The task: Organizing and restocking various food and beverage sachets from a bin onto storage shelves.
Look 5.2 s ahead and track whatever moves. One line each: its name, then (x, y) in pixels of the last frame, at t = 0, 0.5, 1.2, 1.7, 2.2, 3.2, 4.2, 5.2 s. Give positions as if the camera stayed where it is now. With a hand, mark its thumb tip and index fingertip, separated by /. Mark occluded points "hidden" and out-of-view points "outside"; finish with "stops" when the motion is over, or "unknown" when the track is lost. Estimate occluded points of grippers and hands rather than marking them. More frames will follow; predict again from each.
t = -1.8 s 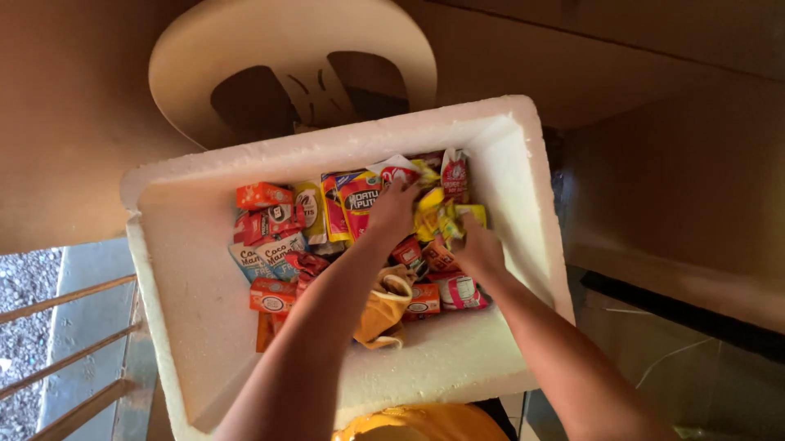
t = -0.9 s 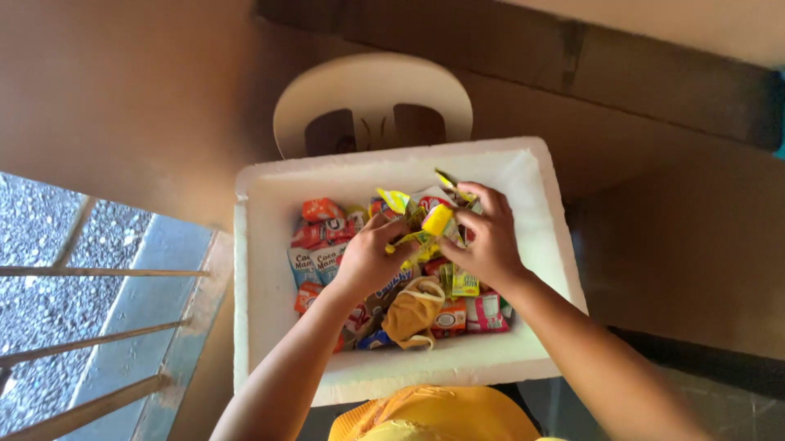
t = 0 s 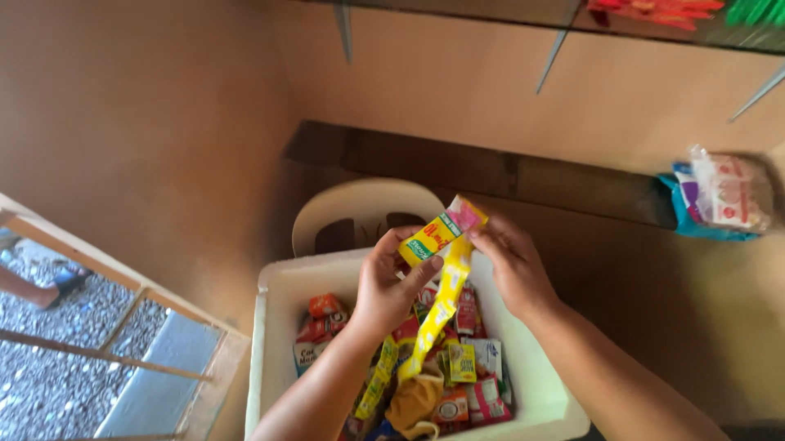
yellow and pink sachet strip: (446, 263) (434, 261) (467, 248) (485, 235) (504, 233) (482, 236) (536, 228) (543, 231)
left hand: (440, 261)/(429, 234) (449, 274)/(434, 250) (458, 261)/(455, 238) (448, 256)/(447, 233) (482, 271)/(478, 246) (473, 229)/(465, 231) (464, 256)/(454, 238) (550, 269)/(542, 207)
right hand: (476, 235)/(464, 208) (459, 251)/(452, 228) (486, 234)/(477, 185) (511, 256)/(517, 199) (498, 229)/(511, 199) (479, 241)/(485, 201) (535, 222)/(542, 179) (578, 213)/(553, 198)

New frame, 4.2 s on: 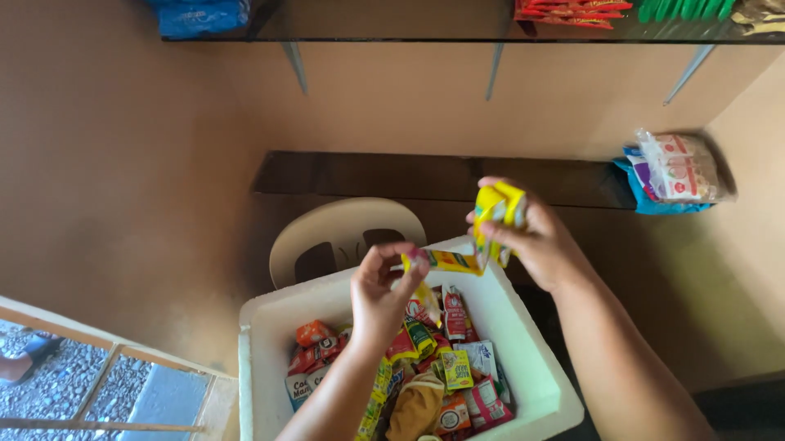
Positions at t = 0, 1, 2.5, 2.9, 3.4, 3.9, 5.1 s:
yellow and pink sachet strip: (488, 230) (495, 233) (573, 130) outside outside outside outside
left hand: (423, 266)/(413, 249) (504, 269)/(488, 210) (559, 142)/(565, 131) outside outside outside outside
right hand: (486, 224)/(488, 182) (525, 211)/(502, 199) (601, 136)/(593, 109) (622, 9)/outside outside outside outside

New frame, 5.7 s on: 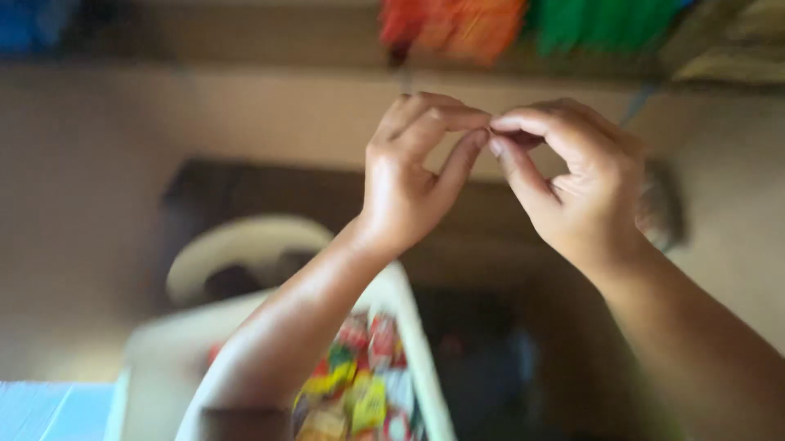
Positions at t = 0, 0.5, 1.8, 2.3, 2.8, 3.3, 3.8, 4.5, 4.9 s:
yellow Magic Sarap sachet strip: hidden (251, 354) (244, 360) (226, 405) (263, 414) (258, 413) (213, 397) (290, 323) (281, 348)
left hand: (482, 134)/(482, 119) (327, 320)/(333, 311) (207, 374)/(225, 341) (220, 375)/(245, 353) (282, 333)/(314, 335) (283, 370)/(338, 303) (272, 366)/(261, 315) (268, 317)/(279, 296) (206, 378)/(281, 308)
right hand: (496, 129)/(505, 116) (345, 335)/(349, 316) (296, 359)/(300, 341) (311, 393)/(297, 377) (294, 395)/(295, 356) (246, 393)/(273, 305) (216, 398)/(241, 199) (278, 345)/(297, 267) (244, 374)/(305, 249)

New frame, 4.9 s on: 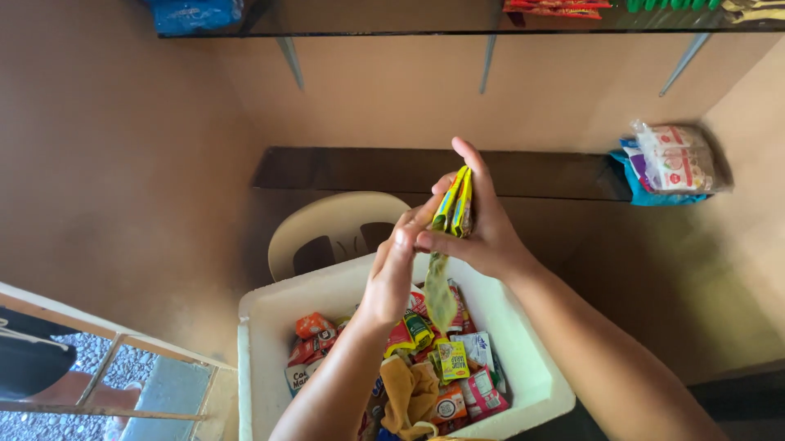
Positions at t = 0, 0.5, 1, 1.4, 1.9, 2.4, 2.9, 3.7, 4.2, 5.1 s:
yellow Magic Sarap sachet strip: (451, 214) (521, 194) (469, 214) (523, 195) (473, 213) (493, 209) (528, 157) outside outside outside
left hand: (413, 229)/(438, 197) (444, 260)/(440, 251) (436, 232)/(448, 199) (467, 275)/(456, 230) (437, 216)/(437, 202) (522, 265)/(468, 180) (550, 185)/(518, 110) outside outside outside
right hand: (423, 240)/(461, 145) (512, 184)/(525, 129) (449, 237)/(473, 163) (521, 186)/(540, 138) (480, 219)/(484, 173) (515, 194)/(500, 168) (557, 137)/(534, 112) outside outside outside

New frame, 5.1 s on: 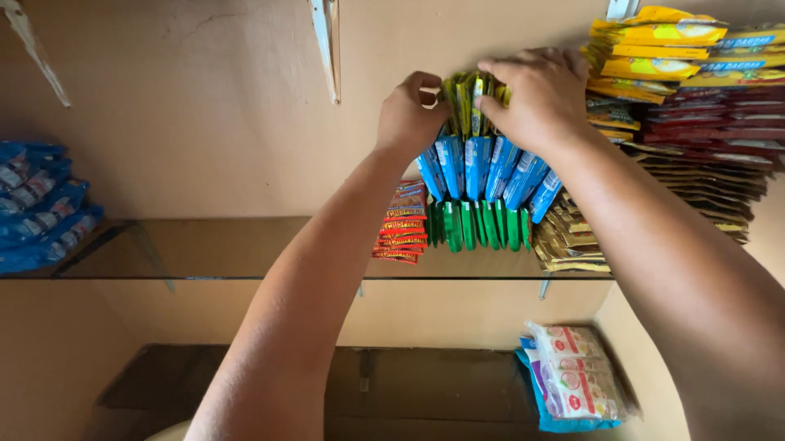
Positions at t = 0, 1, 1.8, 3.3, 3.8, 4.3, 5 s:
yellow Magic Sarap sachet strip: (471, 104) hidden hidden hidden hidden hidden (440, 64)
small stack of yellow Magic Sarap sachets: outside outside outside outside outside outside (322, 416)
left hand: (448, 106)/(439, 90) (339, 341)/(332, 331) outside outside outside outside (320, 428)/(319, 392)
right hand: (479, 103)/(483, 70) (345, 340)/(333, 322) outside outside outside outside outside/(376, 376)

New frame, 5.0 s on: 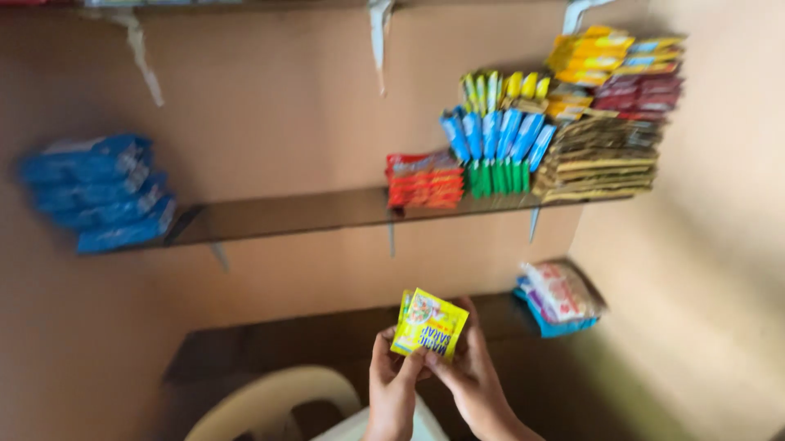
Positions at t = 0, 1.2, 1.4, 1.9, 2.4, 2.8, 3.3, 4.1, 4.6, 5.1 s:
small stack of yellow Magic Sarap sachets: (429, 325) (519, 48) (519, 43) (527, 68) (528, 80) hidden hidden hidden hidden hidden
left hand: (419, 348)/(408, 329) (527, 81)/(506, 56) (518, 72)/(507, 58) (533, 87)/(515, 77) (525, 98)/(518, 86) (470, 205)/(466, 200) outside outside outside outside
right hand: (431, 352)/(456, 298) (518, 68)/(523, 42) (517, 54)/(520, 37) (551, 69)/(522, 55) (561, 92)/(552, 83) (492, 206)/(487, 209) outside outside outside outside

